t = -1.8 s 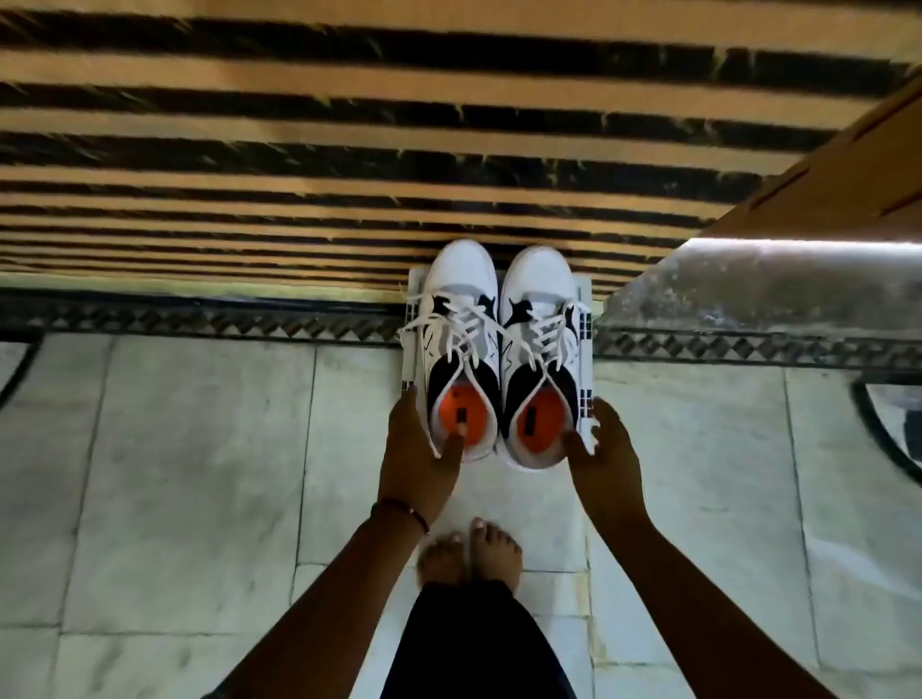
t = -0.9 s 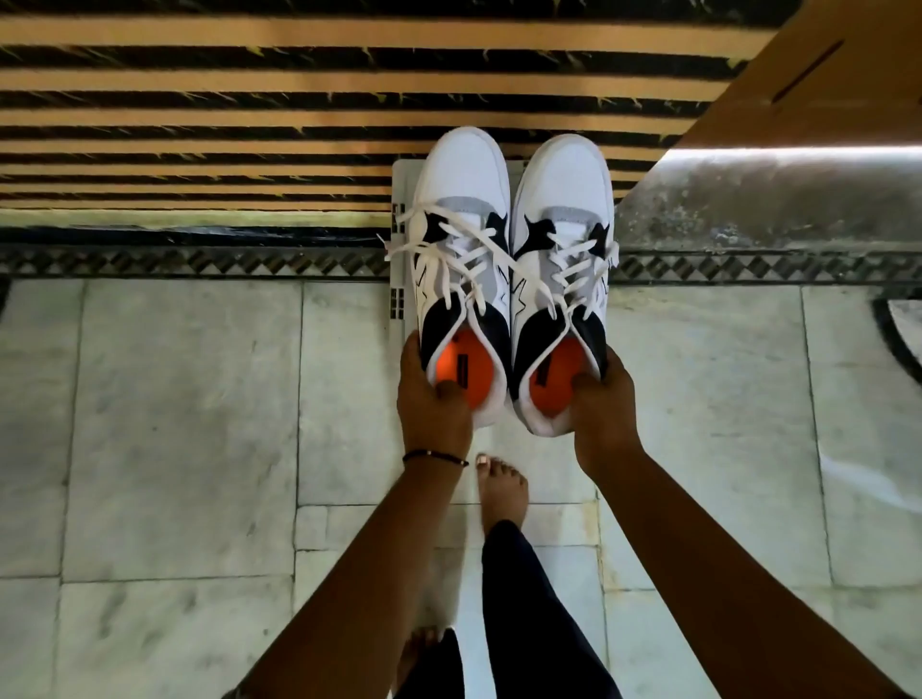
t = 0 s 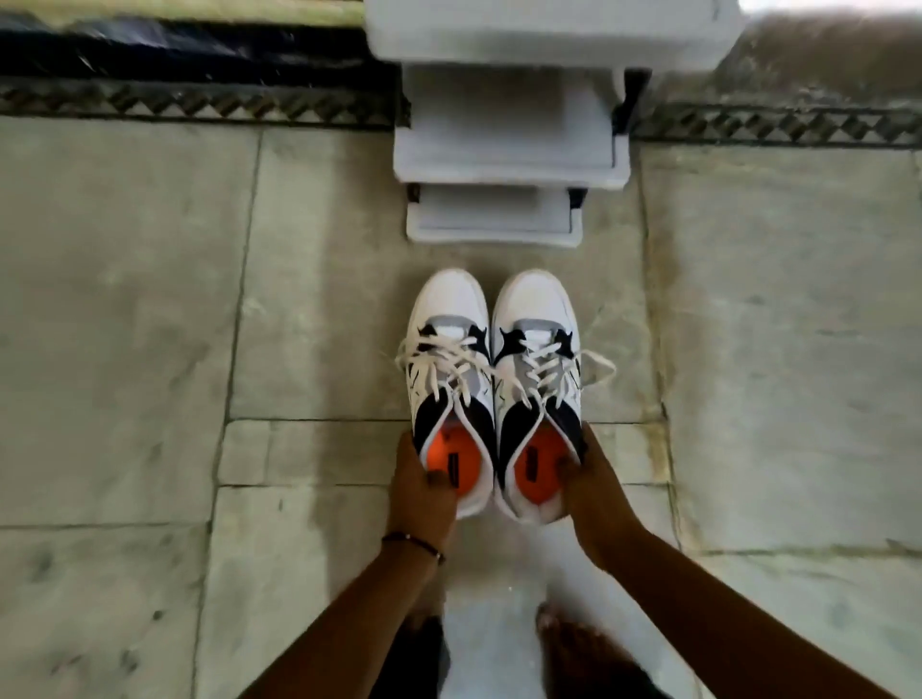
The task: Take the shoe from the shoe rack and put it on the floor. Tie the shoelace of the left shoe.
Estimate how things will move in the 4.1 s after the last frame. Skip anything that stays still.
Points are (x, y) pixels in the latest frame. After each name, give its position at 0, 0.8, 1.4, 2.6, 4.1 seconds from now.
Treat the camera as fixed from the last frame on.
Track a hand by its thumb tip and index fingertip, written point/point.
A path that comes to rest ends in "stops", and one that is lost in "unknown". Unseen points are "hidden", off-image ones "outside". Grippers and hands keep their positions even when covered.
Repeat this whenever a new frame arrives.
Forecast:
white and black sneaker with orange insole: (451, 392) (464, 410) (464, 416) (461, 423) (460, 410)
left hand: (431, 479)/(434, 427) (472, 391)/(456, 375) (452, 378)/(468, 390) (464, 403)/(458, 403) (449, 376)/(453, 373)
right hand: (556, 456)/(549, 412) (510, 395)/(496, 373) (480, 383)/(500, 354) (477, 367)/(467, 363) (469, 380)/(484, 382)

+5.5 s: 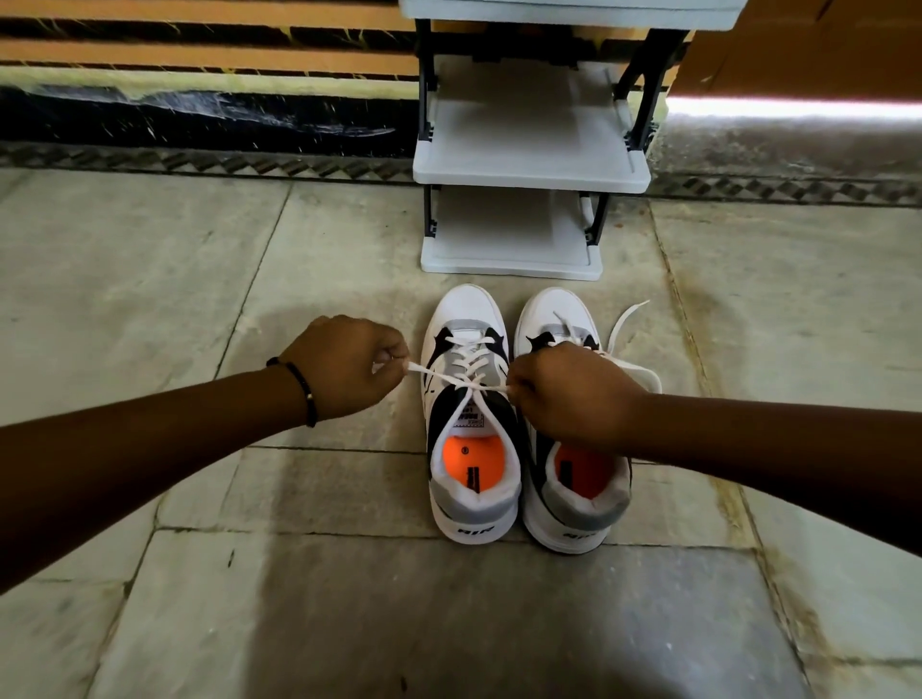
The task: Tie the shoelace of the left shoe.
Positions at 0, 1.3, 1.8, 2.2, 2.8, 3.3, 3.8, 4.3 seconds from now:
left hand: (411, 355)/(409, 364) (468, 363)/(470, 346) (474, 354)/(470, 357) (467, 352)/(468, 355) (469, 350)/(470, 343) (479, 381)/(473, 345) (471, 369)/(490, 350) (470, 360)/(480, 328)
right hand: (518, 388)/(526, 398) (478, 362)/(471, 354) (475, 352)/(480, 354) (474, 357)/(463, 360) (474, 354)/(463, 357) (479, 374)/(471, 371) (472, 378)/(500, 375) (482, 375)/(488, 371)

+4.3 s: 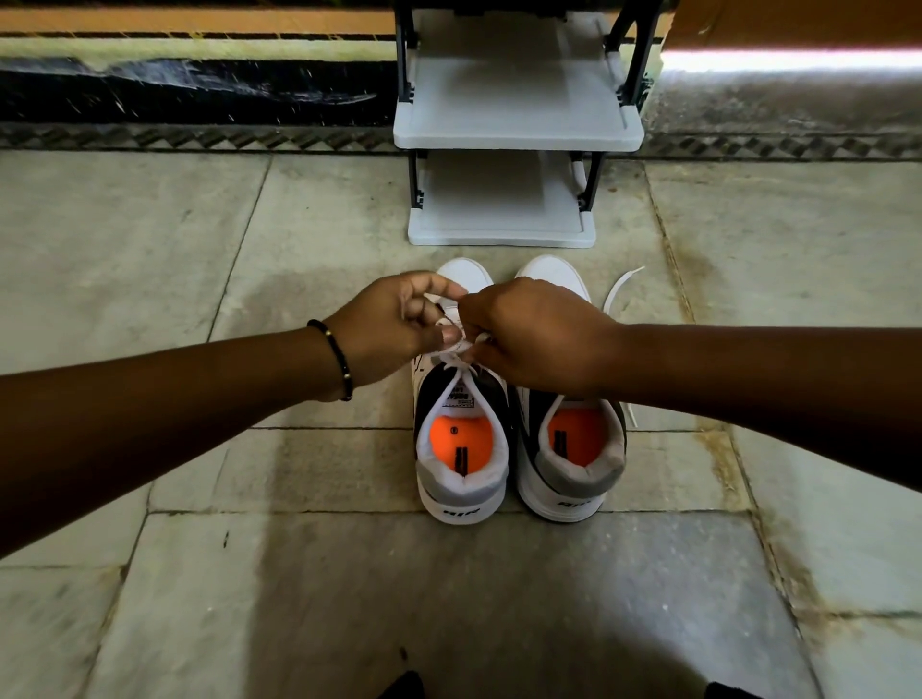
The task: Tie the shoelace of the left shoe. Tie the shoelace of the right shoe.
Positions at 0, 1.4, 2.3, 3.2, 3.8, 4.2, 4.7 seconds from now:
left hand: (458, 330)/(468, 297) (407, 329)/(418, 331) (488, 487)/(508, 381) (581, 302)/(620, 305) (590, 357)/(581, 358) (587, 316)/(601, 329) (575, 322)/(596, 342)
right hand: (471, 345)/(476, 340) (523, 396)/(519, 405) (606, 404)/(606, 378) (560, 361)/(552, 346) (587, 321)/(596, 331) (599, 314)/(604, 307) (601, 338)/(594, 346)

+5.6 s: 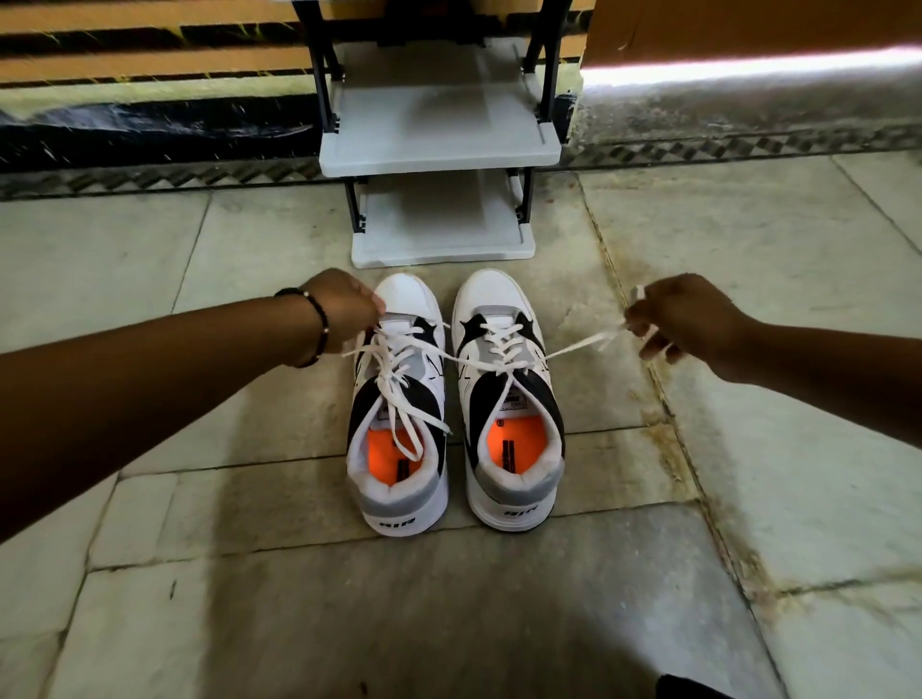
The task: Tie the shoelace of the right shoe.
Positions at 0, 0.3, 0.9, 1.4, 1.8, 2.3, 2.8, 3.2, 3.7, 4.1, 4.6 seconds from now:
left hand: (377, 306)/(390, 313) (458, 364)/(466, 331) (440, 349)/(464, 355) (432, 341)/(439, 355) (423, 346)/(419, 368) (482, 340)/(502, 356) (495, 333)/(524, 319) (510, 340)/(500, 321) (515, 342)/(510, 349) (522, 341)/(512, 339) (515, 351)/(515, 342)
right hand: (628, 316)/(632, 330) (550, 361)/(551, 330) (561, 347)/(559, 359) (571, 358)/(556, 362) (578, 368)/(564, 374) (525, 322)/(520, 339) (520, 329)/(490, 318) (516, 339)/(514, 329) (507, 361)/(498, 341) (515, 346)/(503, 348) (530, 336)/(515, 347)

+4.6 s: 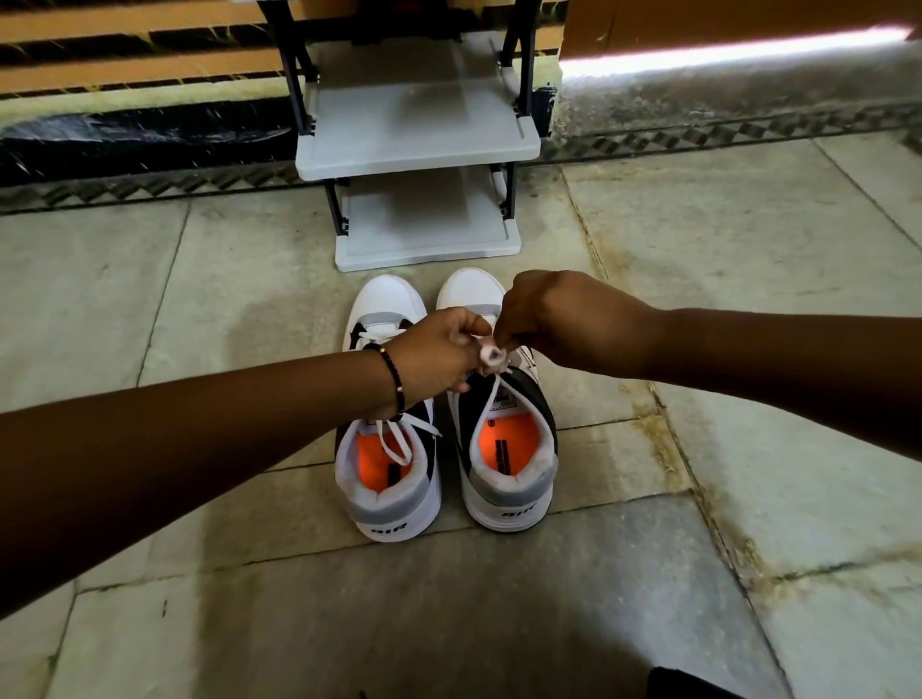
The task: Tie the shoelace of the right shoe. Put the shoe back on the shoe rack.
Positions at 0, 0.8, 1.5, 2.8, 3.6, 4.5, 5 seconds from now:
white and black sneaker with orange insole: (388, 408) (388, 408) (388, 408) (386, 399) (316, 311) hidden outside
white and black sneaker with orange insole: (498, 399) (497, 399) (499, 400) (482, 392) (470, 329) outside outside
left hand: (500, 349)/(499, 340) (484, 338)/(491, 332) (483, 320)/(477, 335) (390, 434)/(380, 372) (319, 380)/(283, 302) unknown
right hand: (515, 333)/(500, 345) (485, 343)/(511, 341) (521, 353)/(561, 356) (496, 428)/(510, 413) (518, 381)/(512, 324) outside outside

